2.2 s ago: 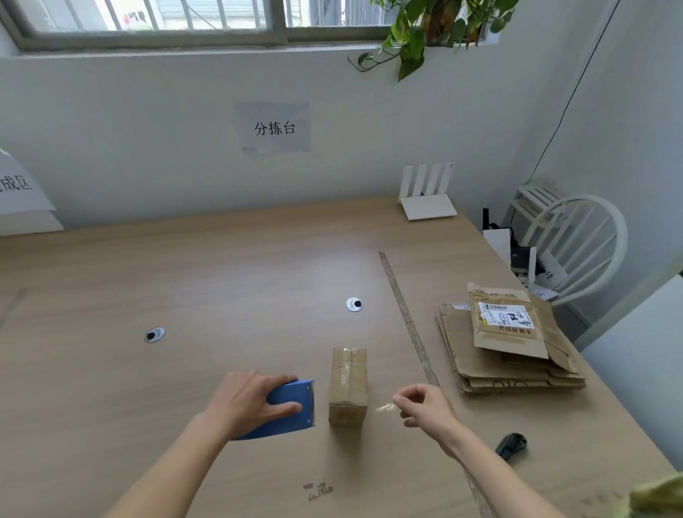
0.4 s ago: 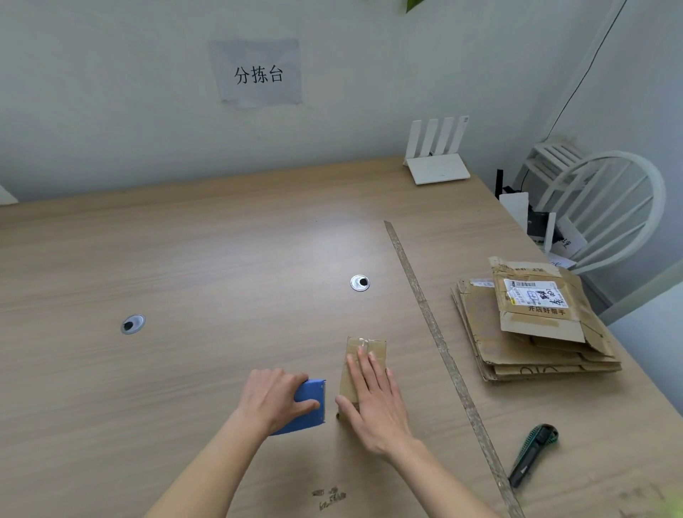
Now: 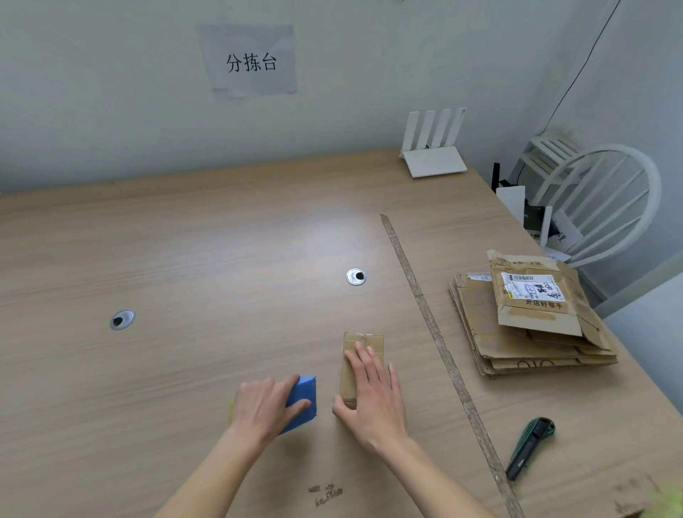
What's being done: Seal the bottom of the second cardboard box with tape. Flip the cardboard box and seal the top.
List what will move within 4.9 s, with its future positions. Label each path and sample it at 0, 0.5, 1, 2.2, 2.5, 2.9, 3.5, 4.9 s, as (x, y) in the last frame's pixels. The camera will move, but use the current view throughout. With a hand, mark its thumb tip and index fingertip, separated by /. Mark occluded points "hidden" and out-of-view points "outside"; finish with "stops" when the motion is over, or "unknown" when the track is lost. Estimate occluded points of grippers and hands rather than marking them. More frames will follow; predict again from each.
small cardboard box with handwritten label: (363, 370) (354, 370) (353, 376) (364, 379) (365, 380) (366, 376) (339, 373) (337, 386)
blue tape dispenser: (280, 405) (269, 415) (259, 421) (259, 421) (259, 421) (259, 421) (259, 421) (204, 371)
left hand: (306, 399)/(290, 386) (290, 424)/(282, 395) (338, 413)/(329, 374) (349, 408)/(353, 363) (355, 411)/(359, 362) (340, 385)/(343, 349) (330, 390)/(324, 362) (209, 391)/(206, 346)
right hand: (336, 394)/(347, 347) (324, 407)/(340, 350) (335, 414)/(344, 356) (364, 402)/(369, 369) (373, 401)/(370, 369) (364, 402)/(368, 367) (344, 403)/(345, 366) (269, 349)/(255, 339)

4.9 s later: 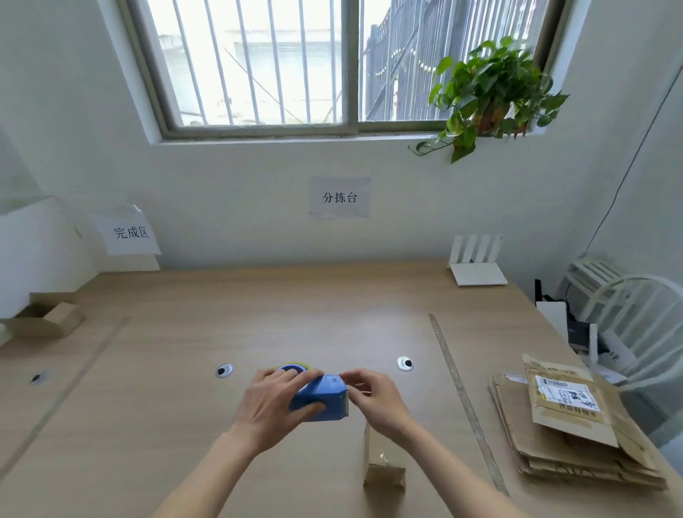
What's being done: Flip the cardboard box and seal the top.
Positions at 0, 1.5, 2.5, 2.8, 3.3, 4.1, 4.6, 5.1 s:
small cardboard box with handwritten label: (384, 457) (384, 457) (369, 426) (365, 424) stops
blue tape dispenser: (312, 395) (327, 462) (319, 458) (310, 448) (313, 436) (307, 441) (307, 443) (317, 442)
left hand: (318, 403)/(318, 377) (344, 447)/(341, 428) (333, 443)/(332, 428) (321, 432)/(320, 418) (329, 426)/(326, 409) (321, 430)/(321, 415) (321, 431)/(321, 416) (332, 438)/(323, 430)
right hand: (349, 390)/(341, 382) (412, 468)/(414, 472) (370, 432)/(373, 410) (356, 435)/(355, 408) (353, 433)/(353, 408) (355, 439)/(350, 413) (342, 436)/(345, 417) (344, 438)/(354, 408)

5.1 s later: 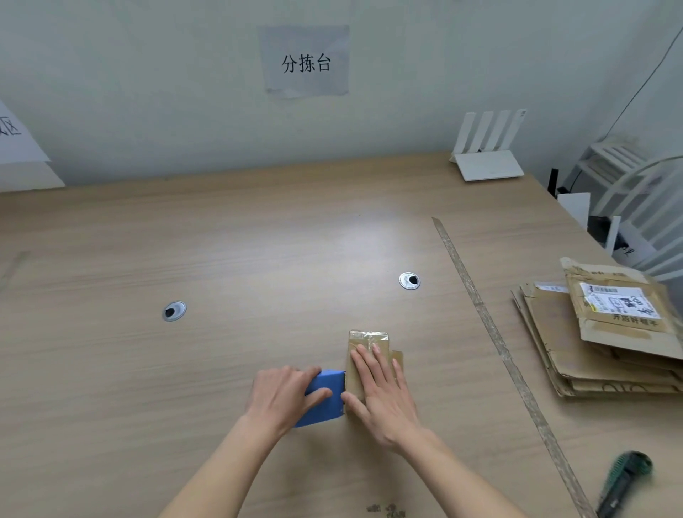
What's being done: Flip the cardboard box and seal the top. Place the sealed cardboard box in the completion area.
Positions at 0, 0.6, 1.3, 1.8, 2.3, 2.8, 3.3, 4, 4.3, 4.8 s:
small cardboard box with handwritten label: (368, 371) (368, 371) (371, 381) (376, 384) (376, 383) (385, 382) (383, 377) (392, 384) (392, 386) (405, 350)
blue tape dispenser: (311, 398) (292, 408) (279, 435) (277, 441) stops
left hand: (331, 394)/(316, 379) (306, 406)/(291, 400) (300, 448)/(283, 415) (369, 428)/(357, 391) (366, 431)/(361, 394) (373, 414)/(370, 369) (392, 412)/(365, 363) (385, 399)/(378, 359) (384, 400)/(380, 360) (362, 362)/(333, 325)
right hand: (347, 391)/(356, 346) (346, 400)/(353, 359) (353, 422)/(352, 369) (372, 428)/(364, 374) (394, 433)/(375, 372) (384, 437)/(392, 385) (398, 389)/(384, 366) (409, 403)/(404, 355) (409, 402)/(406, 352) (425, 352)/(438, 320)

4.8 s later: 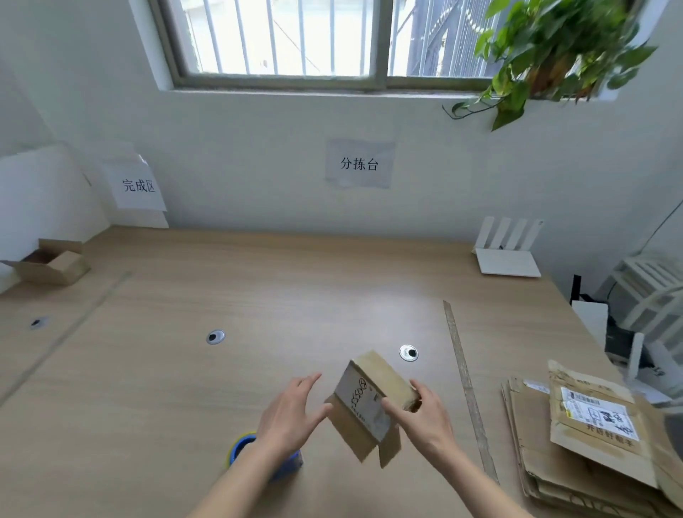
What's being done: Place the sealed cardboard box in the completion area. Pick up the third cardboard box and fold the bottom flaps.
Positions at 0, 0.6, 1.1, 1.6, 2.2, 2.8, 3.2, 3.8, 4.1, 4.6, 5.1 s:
small cardboard box with handwritten label: (371, 403) (239, 222) outside outside outside outside outside (8, 278) (7, 280) (7, 280) hidden
left hand: (331, 400)/(319, 369) (218, 266)/(223, 272) outside/(4, 225) outside outside outside outside outside outside (1, 204)/(7, 174) (256, 288)/(292, 177)
right hand: (381, 404)/(403, 385) (235, 277)/(242, 281) outside/(99, 248) outside/(31, 181) outside/(25, 160) outside (0, 297)/(27, 273) (16, 296)/(47, 275) (15, 290)/(43, 270) (26, 203)/(62, 167) (383, 427)/(539, 326)

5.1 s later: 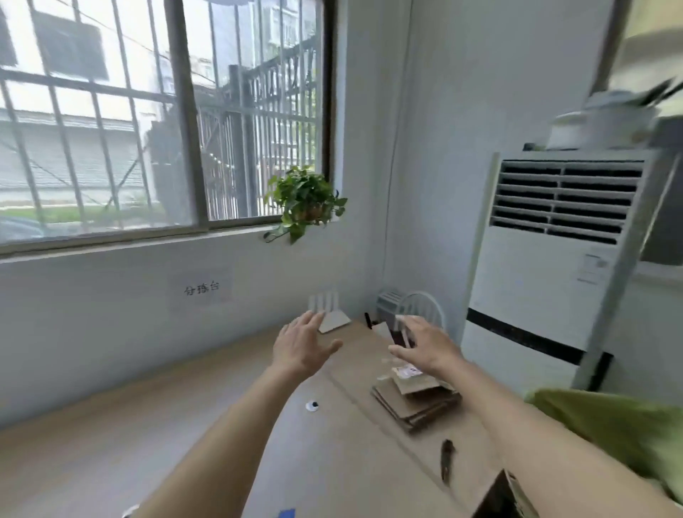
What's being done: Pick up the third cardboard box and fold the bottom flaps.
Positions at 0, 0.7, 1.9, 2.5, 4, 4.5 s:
cardboard box with printed text and shipping label: (414, 378) (414, 378) (416, 372) (399, 353) (366, 445) (367, 447)
left hand: (342, 337)/(322, 305) (448, 305)/(434, 286) (413, 369)/(394, 360) (394, 356)/(371, 337) (360, 453)/(342, 451) (361, 457)/(343, 450)
right hand: (389, 346)/(398, 315) (481, 314)/(486, 297) (424, 365)/(432, 359) (407, 349)/(409, 331) (381, 432)/(375, 412) (367, 410)/(376, 413)

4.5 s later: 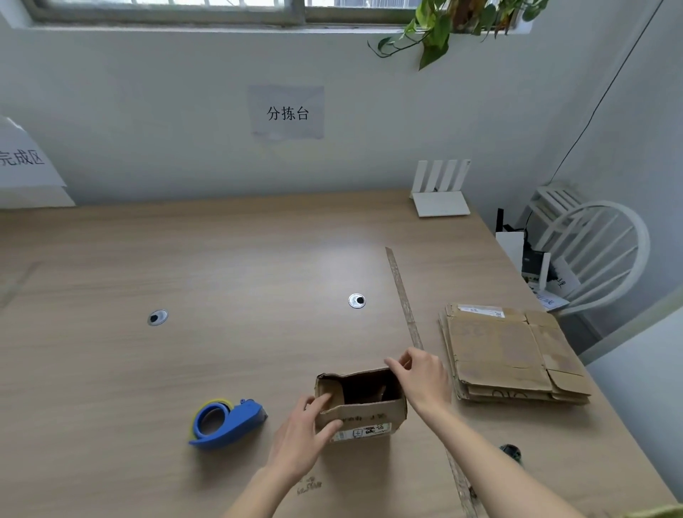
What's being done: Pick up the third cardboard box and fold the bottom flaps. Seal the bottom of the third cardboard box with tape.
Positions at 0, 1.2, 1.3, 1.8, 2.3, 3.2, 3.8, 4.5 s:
blue tape dispenser: (226, 423) (226, 423) (226, 423) (226, 423) (226, 423) (226, 423) (226, 420) (253, 396)
cardboard box with printed text and shipping label: (361, 405) (356, 397) (356, 394) (354, 391) (353, 390) (352, 392) (349, 390) (345, 392)
left hand: (340, 417)/(329, 388) (338, 418)/(336, 389) (337, 423)/(343, 400) (333, 423)/(352, 412) (335, 403)/(330, 374) (333, 399)/(324, 378) (279, 424)/(263, 392) (262, 386)/(258, 362)
right hand: (386, 359)/(399, 369) (384, 365)/(384, 352) (387, 365)/(385, 350) (379, 381)/(384, 344) (374, 389)/(377, 351) (377, 393)/(372, 374) (366, 391)/(362, 367) (364, 398)/(355, 373)

